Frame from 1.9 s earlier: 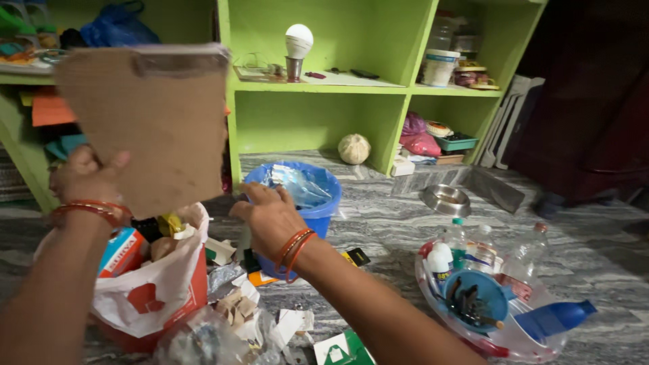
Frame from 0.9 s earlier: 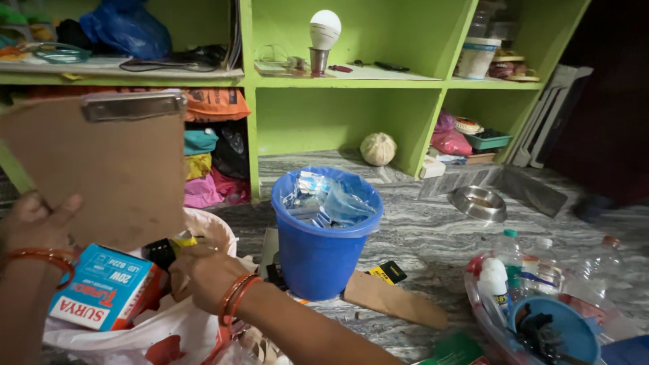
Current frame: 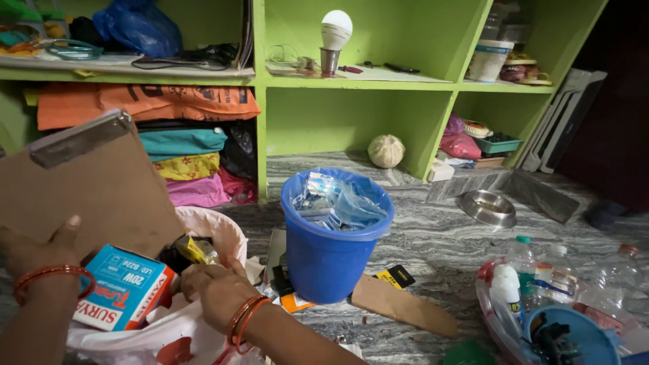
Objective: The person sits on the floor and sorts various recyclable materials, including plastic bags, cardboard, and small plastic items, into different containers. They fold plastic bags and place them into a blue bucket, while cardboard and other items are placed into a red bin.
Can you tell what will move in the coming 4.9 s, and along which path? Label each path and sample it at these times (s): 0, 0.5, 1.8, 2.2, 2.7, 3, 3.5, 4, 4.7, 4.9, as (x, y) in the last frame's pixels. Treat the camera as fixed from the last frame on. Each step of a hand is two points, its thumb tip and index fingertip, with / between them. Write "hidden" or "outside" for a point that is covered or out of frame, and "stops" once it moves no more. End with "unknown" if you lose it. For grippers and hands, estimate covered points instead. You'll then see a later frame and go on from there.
brown clipboard with metal clip: (89, 195) (85, 220) (110, 219) (131, 223) stops
left hand: (75, 225)/(17, 228) (40, 226)/(2, 237) (72, 253)/outside (84, 273)/(65, 219) (72, 296)/(65, 221) (88, 299)/(65, 224) (261, 331)/(281, 276) outside outside outside
right hand: (208, 297)/(190, 297) (184, 324)/(183, 302) outside/(171, 306) outside/(166, 312) outside/(166, 320) outside/(176, 312) outside/(275, 330) outside outside outside

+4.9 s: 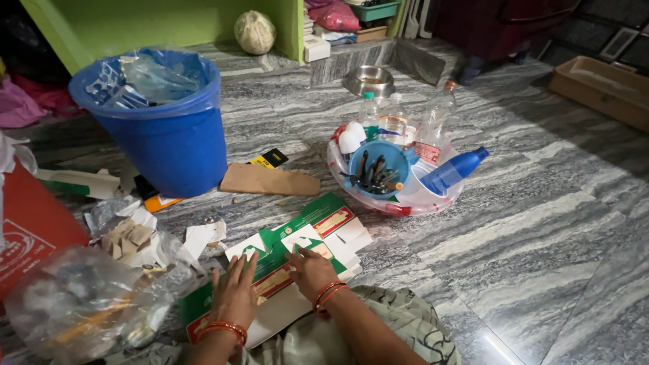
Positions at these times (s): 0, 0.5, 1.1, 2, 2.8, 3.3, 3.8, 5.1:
flattened green Mysore Sandal carton: (270, 285) (269, 287) (274, 282) (262, 240) (240, 238) (216, 241) (212, 241) (188, 246)
left hand: (253, 288)/(256, 252) (265, 303)/(252, 259) (260, 288)/(248, 262) (200, 236)/(192, 217) (179, 242)/(171, 231) (165, 241)/(167, 233) (153, 241)/(155, 226) (92, 234)/(129, 217)
right hand: (293, 274)/(287, 252) (286, 294)/(273, 259) (285, 271)/(274, 246) (283, 240)/(290, 201) (256, 190)/(246, 162) (176, 179)/(174, 159) (130, 194)/(176, 162) (119, 247)/(108, 204)

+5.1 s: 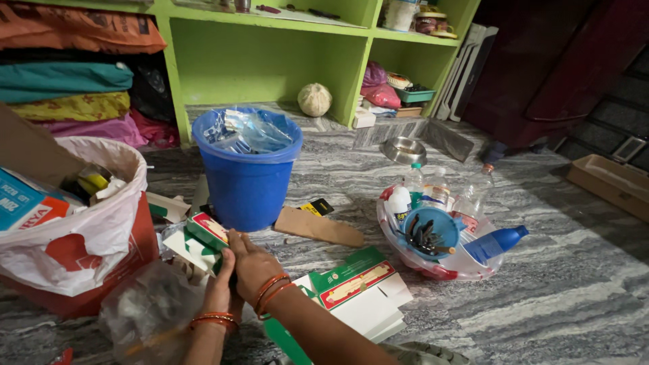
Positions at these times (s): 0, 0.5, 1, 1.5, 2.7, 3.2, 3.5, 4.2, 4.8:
flattened green Mysore Sandal carton: (241, 279) (238, 285) (235, 284) (229, 279) (231, 280) (233, 284) (228, 280) (230, 271) (218, 273)
left hand: (224, 253)/(236, 242) (201, 254)/(221, 246) (209, 247)/(216, 245) (209, 246)/(212, 241) (207, 249)/(224, 240) (202, 252)/(217, 244) (201, 252)/(213, 246) (212, 252)/(203, 243) (199, 256)/(196, 250)
right hand: (237, 266)/(234, 229) (229, 287)/(215, 247) (226, 275)/(220, 246) (220, 283)/(237, 222) (234, 282)/(216, 240) (222, 286)/(212, 254) (224, 294)/(213, 254) (232, 301)/(247, 235) (218, 290)/(242, 250)

